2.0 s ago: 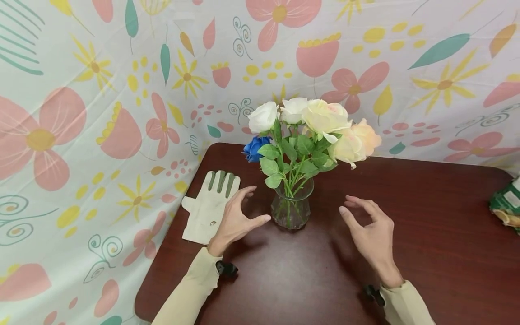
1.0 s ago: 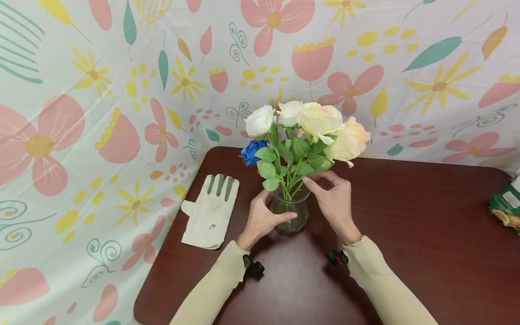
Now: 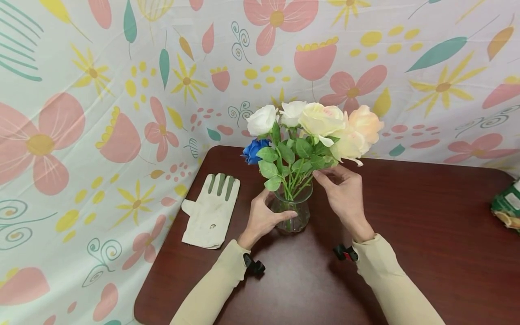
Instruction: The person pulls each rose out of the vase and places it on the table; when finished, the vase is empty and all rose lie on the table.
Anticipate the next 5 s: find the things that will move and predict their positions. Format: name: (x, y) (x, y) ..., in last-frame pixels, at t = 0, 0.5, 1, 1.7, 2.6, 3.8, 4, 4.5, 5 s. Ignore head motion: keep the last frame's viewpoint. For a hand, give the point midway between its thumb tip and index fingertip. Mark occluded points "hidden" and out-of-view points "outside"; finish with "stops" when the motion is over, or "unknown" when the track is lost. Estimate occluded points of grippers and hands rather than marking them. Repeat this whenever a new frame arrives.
peach rose: (366, 124) (378, 123) (396, 119) (427, 123) (489, 127) outside outside (482, 154) (440, 180)
right hand: (322, 170) (328, 163) (344, 155) (361, 159) (396, 157) (485, 176) (482, 183) (472, 204) (460, 223)

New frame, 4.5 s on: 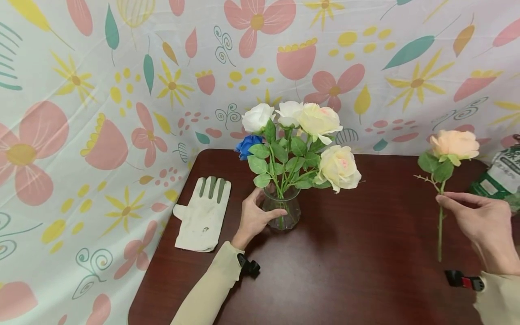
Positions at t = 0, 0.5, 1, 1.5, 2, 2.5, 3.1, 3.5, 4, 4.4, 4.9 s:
peach rose: (455, 144) (419, 171) (415, 178) (415, 178) (409, 177) stops
cream rose: (339, 168) (339, 168) (339, 168) (339, 168) (339, 168) (339, 168) (339, 168) (339, 168) (339, 168) (333, 164) (335, 157)
right hand: (451, 192) (442, 211) (433, 217) (435, 219) (431, 219) (432, 209) (388, 199) (347, 198) (319, 184) (313, 171) (313, 167)

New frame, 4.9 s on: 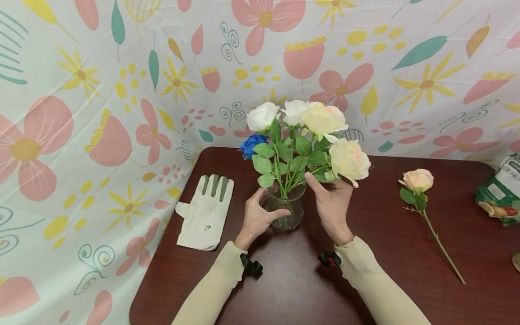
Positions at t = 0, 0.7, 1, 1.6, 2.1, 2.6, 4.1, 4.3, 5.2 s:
cream rose: (349, 160) (372, 154) (380, 151) (398, 144) (439, 140) (488, 141) outside (512, 132) (416, 166)
right hand: (318, 168) (331, 163) (337, 162) (348, 156) (373, 149) (399, 142) (475, 151) (462, 154) (421, 201)

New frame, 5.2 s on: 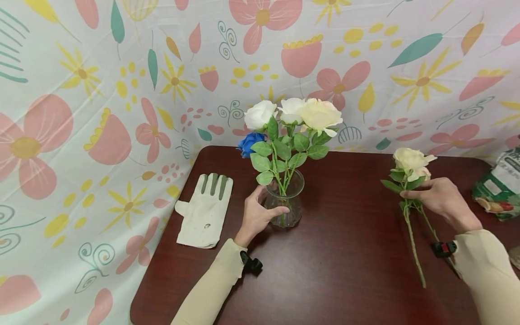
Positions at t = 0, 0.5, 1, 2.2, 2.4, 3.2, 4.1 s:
cream rose: (413, 163) (399, 168) (394, 172) stops
right hand: (419, 197) (411, 203) (410, 206) (413, 195) (406, 191) (356, 181) (308, 166)

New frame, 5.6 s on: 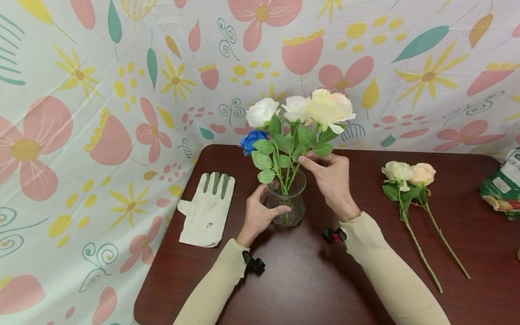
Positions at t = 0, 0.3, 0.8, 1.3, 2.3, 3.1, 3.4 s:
pale yellow rose: (331, 108) (339, 106) (360, 95) (385, 89) (472, 79) (498, 102) (500, 111)
right hand: (309, 157) (313, 154) (324, 148) (337, 142) (378, 134) (440, 131) (456, 137)

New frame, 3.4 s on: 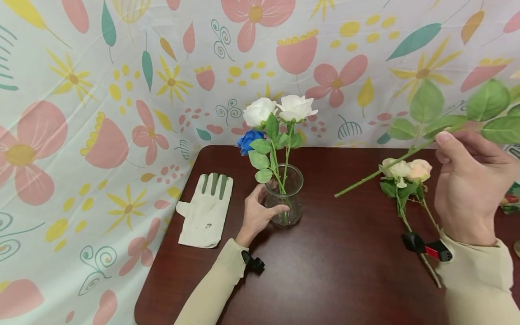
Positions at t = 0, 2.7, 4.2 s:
pale yellow rose: (492, 107) (449, 172) (448, 172)
right hand: (450, 133) (451, 209) (341, 167)

